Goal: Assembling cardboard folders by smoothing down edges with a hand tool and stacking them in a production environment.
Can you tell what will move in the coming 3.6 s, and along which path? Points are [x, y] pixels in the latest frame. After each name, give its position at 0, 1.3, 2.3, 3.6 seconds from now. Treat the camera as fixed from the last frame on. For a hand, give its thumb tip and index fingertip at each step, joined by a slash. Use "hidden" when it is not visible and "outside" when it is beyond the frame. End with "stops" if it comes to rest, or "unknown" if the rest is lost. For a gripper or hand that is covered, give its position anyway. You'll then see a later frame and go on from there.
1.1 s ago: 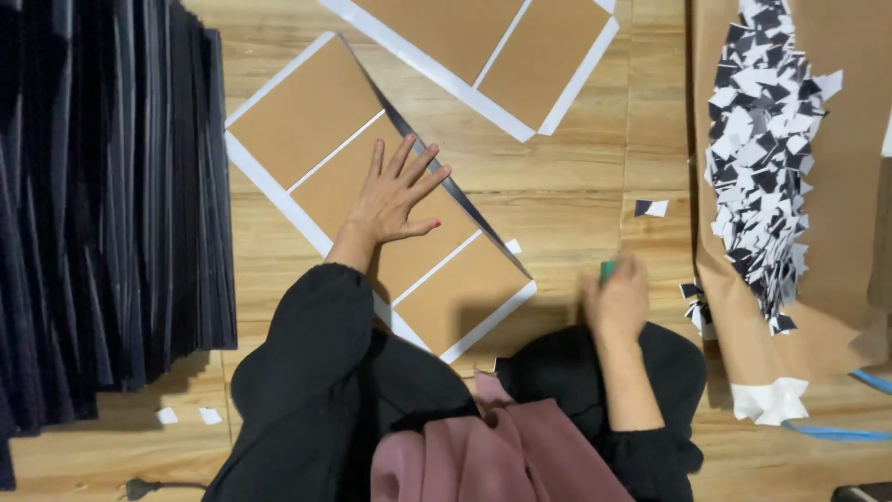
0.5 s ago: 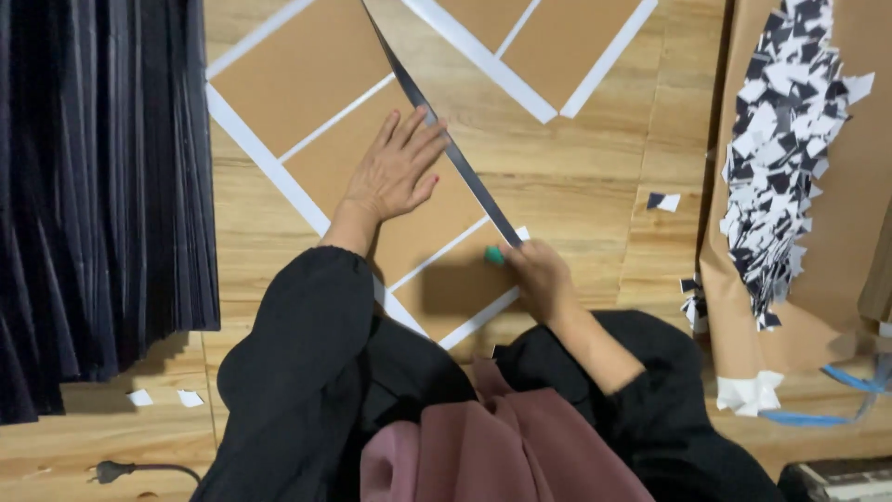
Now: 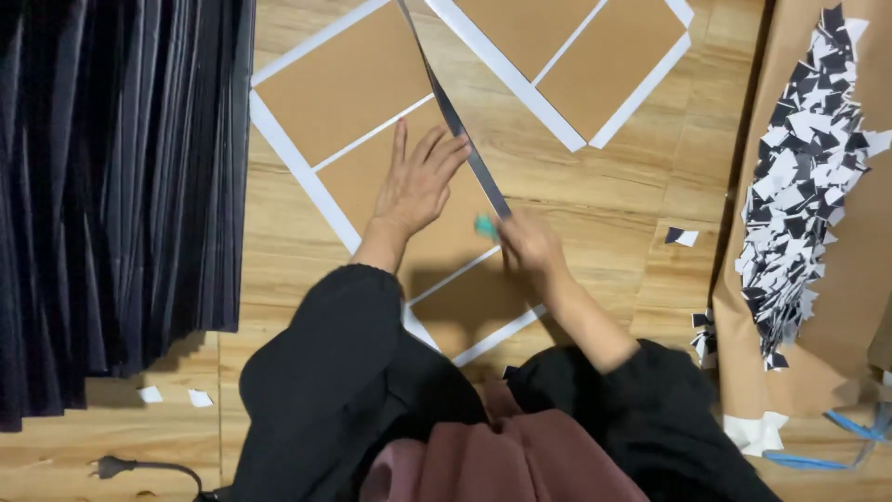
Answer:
brown cardboard folder with white and black edges: [401, 179] [407, 204] [417, 209] [427, 239]
green smoothing tool: [488, 226] [441, 80] [553, 305] [648, 312]
left hand: [443, 180]/[469, 150] [408, 119]/[421, 94] [485, 269]/[532, 186] [435, 237]/[420, 166]
right hand: [498, 234]/[491, 222] [446, 96]/[456, 83] [553, 310]/[555, 301] [520, 281]/[538, 250]

